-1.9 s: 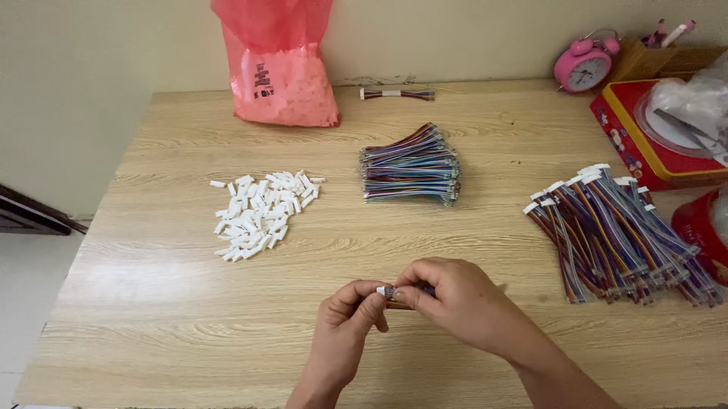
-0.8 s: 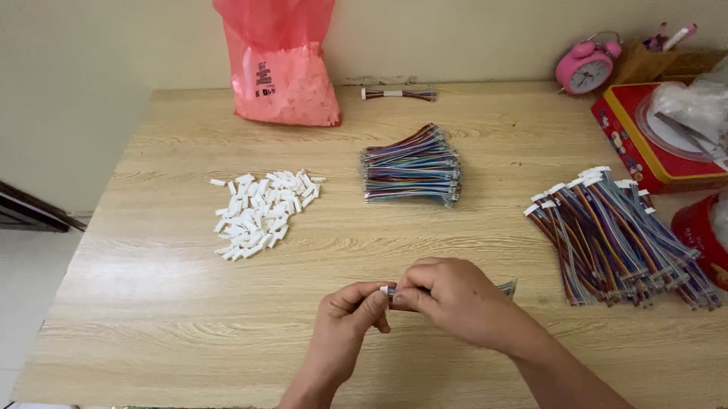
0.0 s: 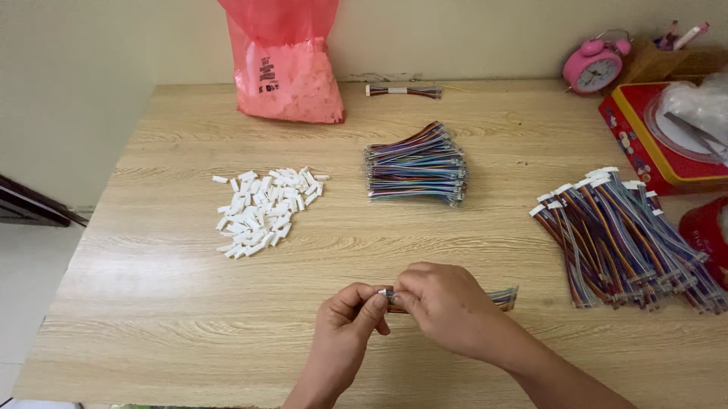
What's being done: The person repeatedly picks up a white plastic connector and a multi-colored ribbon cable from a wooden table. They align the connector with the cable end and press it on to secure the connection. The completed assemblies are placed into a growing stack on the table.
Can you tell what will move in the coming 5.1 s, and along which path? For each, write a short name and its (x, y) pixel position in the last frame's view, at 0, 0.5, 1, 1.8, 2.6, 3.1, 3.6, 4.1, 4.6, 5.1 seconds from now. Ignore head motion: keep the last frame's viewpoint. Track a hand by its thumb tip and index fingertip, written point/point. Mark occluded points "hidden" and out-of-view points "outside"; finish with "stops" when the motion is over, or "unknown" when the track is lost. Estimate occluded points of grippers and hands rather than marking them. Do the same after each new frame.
multicolored ribbon cable with white connector: (448, 300) (436, 294) (396, 292) (405, 296) stops
multicolored ribbon cable: hidden hidden hidden (461, 129) (359, 250) (359, 251) (361, 252) (364, 253) (384, 256) (408, 273)
left hand: (384, 298)/(393, 300) (369, 291)/(382, 291) (346, 293)/(341, 281) (366, 295)/(360, 278) (397, 266)/(404, 276) (391, 265)/(402, 273) (387, 263)/(397, 267) (375, 261)/(382, 272) (320, 246)/(326, 255) (366, 262)/(372, 264)
right hand: (396, 297)/(406, 299) (386, 293)/(396, 294) (453, 177)/(460, 168) (494, 125)/(495, 128) (422, 267)/(415, 273) (427, 267)/(423, 277) (429, 268)/(425, 278) (426, 270)/(422, 278) (446, 260)/(439, 272) (385, 271)/(381, 252)

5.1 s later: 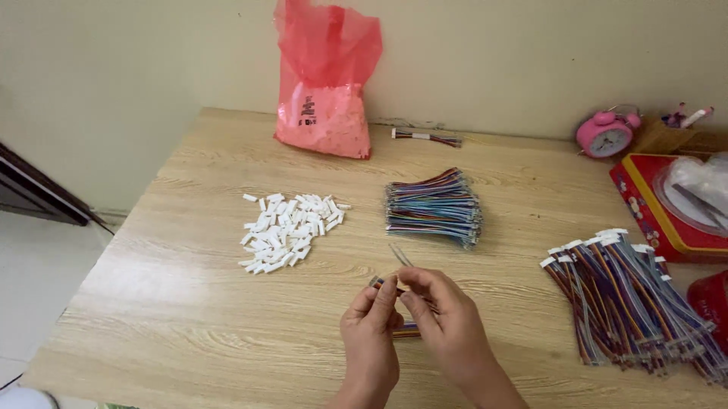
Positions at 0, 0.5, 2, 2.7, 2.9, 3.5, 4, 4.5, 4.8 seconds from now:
multicolored ribbon cable: (428, 300) (444, 302) (452, 311) (447, 296) (460, 287) (458, 271) (454, 293) (453, 321) (456, 322)
white plastic connector: hidden hidden hidden hidden hidden hidden (382, 278) (390, 305) (393, 308)
left hand: (387, 285)/(393, 287) (398, 293)/(404, 287) (395, 297)/(403, 300) (393, 288)/(401, 292) (359, 222)/(354, 214) (346, 190)/(342, 192) (372, 275)/(380, 264) (383, 307)/(393, 289) (386, 310)/(397, 292)
right hand: (407, 295)/(405, 276) (411, 302)/(409, 306) (413, 308)/(415, 316) (412, 294)/(410, 303) (416, 279)/(422, 294) (422, 266)/(420, 274) (413, 291)/(418, 306) (413, 324)/(417, 333) (411, 326)/(418, 336)

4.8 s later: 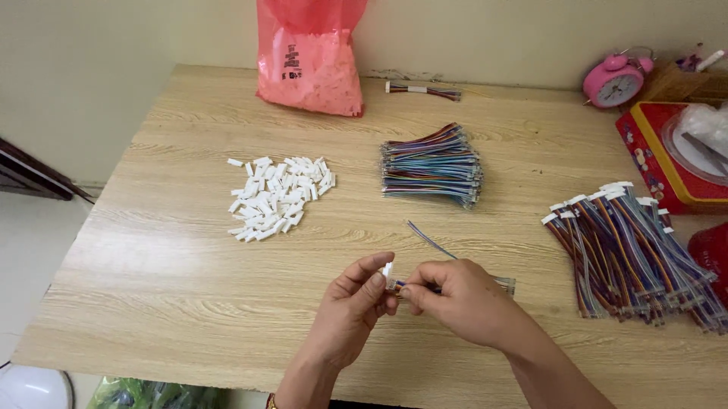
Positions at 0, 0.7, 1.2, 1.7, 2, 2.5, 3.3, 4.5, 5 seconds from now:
multicolored ribbon cable: (454, 286) (463, 284) (462, 285) (469, 284) (470, 285) (466, 286) (467, 285) (475, 285) (477, 282)
right hand: (406, 292)/(415, 302) (408, 292)/(413, 294) (409, 292)/(412, 296) (409, 292)/(423, 297) (410, 293)/(425, 298) (414, 299)/(417, 304) (414, 295)/(417, 299) (416, 289)/(420, 288) (416, 287)/(422, 285)

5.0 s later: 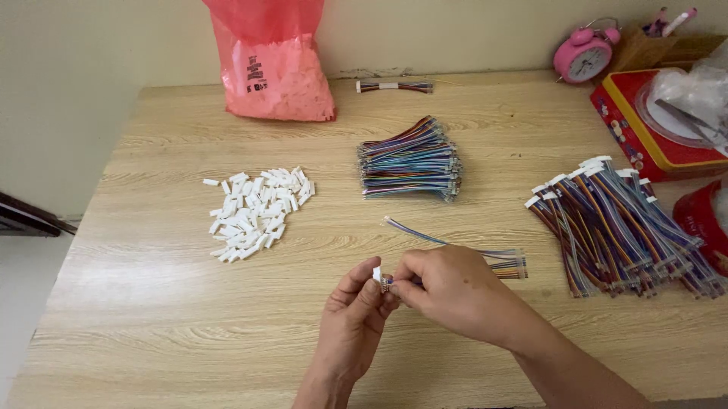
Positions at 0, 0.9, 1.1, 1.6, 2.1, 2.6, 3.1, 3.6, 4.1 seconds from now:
multicolored ribbon cable: (455, 273) (456, 272) (456, 271) (453, 273) (442, 274) (415, 270) (413, 271) (394, 268) (398, 276)
white plastic connector: (377, 275) (381, 276) (382, 278) (382, 280) (368, 269) (346, 264) (343, 258) (340, 257) (343, 252)
left hand: (373, 282)/(377, 263) (380, 286)/(382, 269) (383, 291)/(390, 281) (384, 291)/(389, 283) (362, 278)/(371, 269) (341, 273)/(348, 264) (348, 272)/(347, 255) (407, 274)/(410, 273) (374, 266)/(381, 271)
right hand: (396, 285)/(403, 282) (399, 286)/(408, 286) (399, 287)/(413, 287) (395, 291)/(408, 296) (392, 281)/(388, 271) (454, 262)/(451, 258) (435, 263)/(432, 271) (416, 273)/(416, 282) (434, 277)/(436, 287)

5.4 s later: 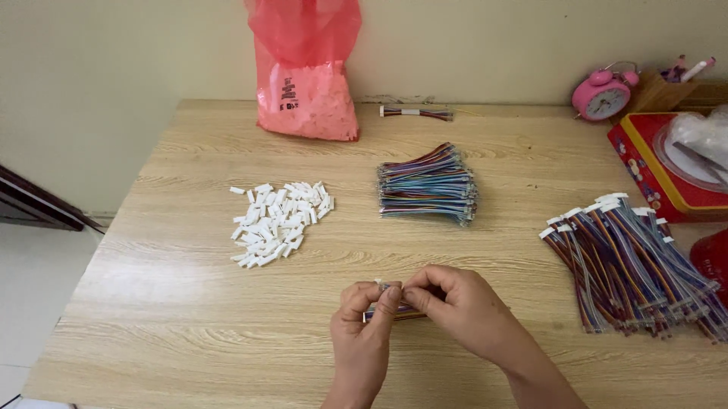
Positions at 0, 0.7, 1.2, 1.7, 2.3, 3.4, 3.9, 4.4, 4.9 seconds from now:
multicolored ribbon cable: (444, 301) (458, 307) (449, 305) (449, 309) (453, 311) (450, 312) (446, 312) (449, 311) (456, 310)
left hand: (395, 293)/(399, 294) (398, 292)/(405, 293) (394, 294)/(402, 291) (395, 295)/(397, 297) (386, 293)/(402, 300) (391, 310)/(401, 285) (384, 296)/(379, 276) (397, 304)/(397, 280) (401, 308)/(405, 285)
right hand: (408, 295)/(408, 299) (414, 300)/(417, 294) (414, 295)/(417, 303) (415, 299)/(419, 305) (416, 297)/(421, 305) (414, 294)/(414, 302) (416, 289)/(417, 296) (421, 287)/(423, 294) (418, 291)/(419, 300)

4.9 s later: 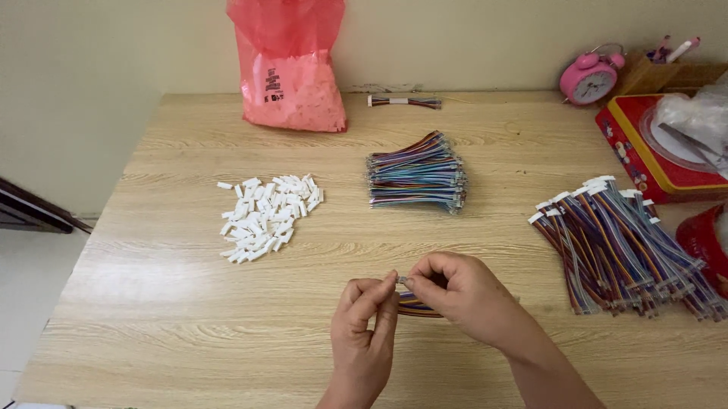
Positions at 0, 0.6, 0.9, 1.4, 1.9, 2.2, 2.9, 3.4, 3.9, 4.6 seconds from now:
left hand: (394, 299)/(397, 275) (381, 292)/(383, 269) (391, 301)/(395, 273) (389, 299)/(395, 274) (383, 297)/(391, 302) (377, 289)/(383, 302) (378, 289)/(392, 289) (381, 288)/(398, 290) (386, 293)/(397, 289) (378, 290)/(393, 293)
right hand: (410, 281)/(411, 290) (407, 279)/(409, 286) (407, 278)/(408, 287) (408, 279)/(410, 288) (410, 281)/(412, 289) (404, 293)/(412, 300) stops

